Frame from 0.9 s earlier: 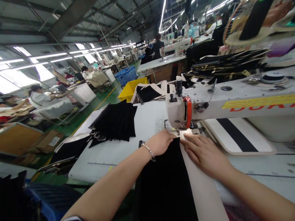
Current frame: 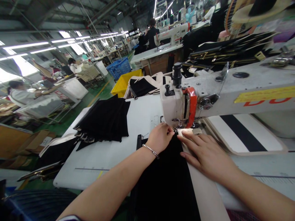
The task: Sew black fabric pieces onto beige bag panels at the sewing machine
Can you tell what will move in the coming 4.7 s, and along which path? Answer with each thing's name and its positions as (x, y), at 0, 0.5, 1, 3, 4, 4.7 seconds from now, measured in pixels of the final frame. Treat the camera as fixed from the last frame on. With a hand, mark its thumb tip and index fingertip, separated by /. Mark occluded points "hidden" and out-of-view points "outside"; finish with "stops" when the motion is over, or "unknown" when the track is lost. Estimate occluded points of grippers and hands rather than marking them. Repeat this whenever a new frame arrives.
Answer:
beige bag panel: (203, 187) (201, 186) (200, 188) (194, 163) (188, 140) (184, 131)
black fabric piece with zipper: (167, 181) (167, 180) (167, 181) (161, 152) (157, 132) (154, 118)
left hand: (173, 132)/(172, 133) (176, 145)/(178, 141) (175, 143)/(178, 140) (181, 168)/(185, 156) (179, 169)/(184, 167) (174, 143)/(179, 142)

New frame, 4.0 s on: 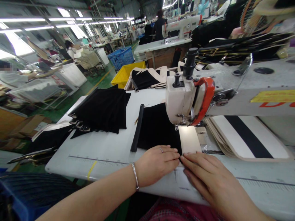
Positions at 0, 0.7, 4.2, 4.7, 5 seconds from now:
beige bag panel: (188, 138) (185, 130) (47, 129) stops
black fabric piece with zipper: (157, 128) (155, 113) (47, 139) stops
beige bag panel: (248, 136) (248, 136) (203, 194) (184, 181) (185, 179)
left hand: (176, 167)/(181, 164) (172, 140)/(177, 139) (183, 169)/(188, 155) (180, 154)/(182, 141) (180, 152)/(182, 139)
right hand: (190, 173)/(181, 159) (184, 149)/(179, 137) unknown

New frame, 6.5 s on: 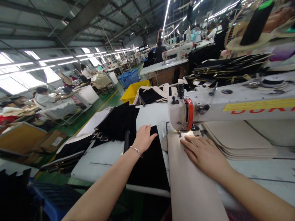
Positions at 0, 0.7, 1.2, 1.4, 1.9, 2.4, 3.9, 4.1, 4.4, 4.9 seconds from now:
beige bag panel: (191, 181) (196, 179) (200, 176) (201, 177) (200, 175) (198, 164) (193, 156) (192, 150) (190, 144) (186, 136)
black fabric piece with zipper: (148, 163) (160, 180) (172, 179) (172, 178) (172, 176) (170, 166) (166, 153) (166, 148) (165, 140) (164, 130)
left hand: (157, 135)/(155, 131) (175, 141)/(176, 140) (177, 137)/(178, 138) (176, 136)/(178, 138) (180, 146)/(183, 143) outside/(194, 197) (188, 182)/(192, 172) (186, 190)/(192, 183) (184, 180)/(190, 178) (181, 161)/(186, 159)
right hand: (188, 150)/(183, 142) (188, 150)/(183, 141) (187, 151)/(183, 140) (187, 151)/(183, 141) (188, 152)/(184, 141) (201, 200)/(191, 178) unknown

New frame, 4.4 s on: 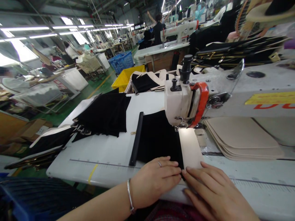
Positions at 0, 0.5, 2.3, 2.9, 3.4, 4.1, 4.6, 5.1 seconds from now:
beige bag panel: (190, 146) (187, 136) (169, 108) (61, 78) (52, 102) (39, 135) stops
black fabric piece with zipper: (158, 138) (157, 126) (153, 109) (29, 98) (31, 122) (33, 152) stops
beige bag panel: (243, 133) (243, 133) (243, 133) (239, 133) (236, 133) (276, 156) (209, 188) (184, 188)
left hand: (177, 184)/(184, 180) (175, 160)/(181, 157) (146, 110)/(144, 106) (18, 110)/(17, 109) unknown
right hand: (190, 190)/(183, 175) (186, 171)/(181, 156) (186, 143)/(180, 135) unknown

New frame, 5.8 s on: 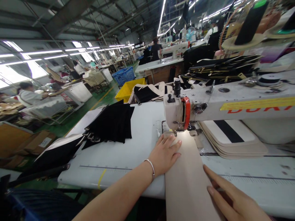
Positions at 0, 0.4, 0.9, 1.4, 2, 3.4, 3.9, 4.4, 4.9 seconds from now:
beige bag panel: (188, 179) (185, 174) (185, 175) (187, 178) (191, 184) (198, 184) (198, 182) (197, 181) (195, 177)
black fabric piece with zipper: (112, 122) (111, 122) (112, 123) (117, 135) (151, 176) (165, 183) (166, 180) (164, 178) (163, 170)
black fabric piece with zipper: hidden hidden hidden (122, 118) (114, 134) stops
left hand: (181, 155)/(182, 143) (123, 130)/(124, 123) (103, 121)/(107, 120) (117, 134)/(121, 131) (159, 139)/(155, 135) (171, 136)/(171, 136) (174, 146)/(177, 142) (176, 163)/(179, 150) (175, 220)/(184, 216)
right hand: (211, 189)/(204, 169) (183, 158)/(179, 144) (182, 155)/(178, 143) (182, 152)/(177, 140) (182, 152)/(177, 140) (181, 153)/(177, 139) (182, 153)/(178, 141) (186, 166)/(181, 153) outside/(194, 207)

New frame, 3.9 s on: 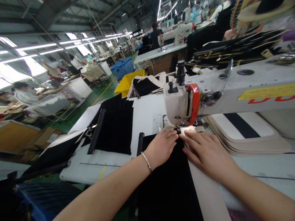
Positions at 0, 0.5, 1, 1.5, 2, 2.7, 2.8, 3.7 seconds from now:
beige bag panel: (205, 185) (203, 184) (200, 178) (199, 171) (195, 156) (192, 142) (191, 139) (188, 130)
black fabric piece with zipper: (169, 181) (166, 179) (165, 171) (164, 165) (162, 149) (160, 130) (160, 127) (156, 112)
left hand: (176, 143)/(180, 139) (179, 162)/(183, 148) outside/(189, 220) (185, 188)/(192, 170) (184, 195)/(193, 186) (180, 165)/(186, 161) (179, 160)/(186, 157) (173, 135)/(179, 134)
right hand: (185, 151)/(181, 137) (190, 165)/(185, 150) outside/(200, 211) unknown

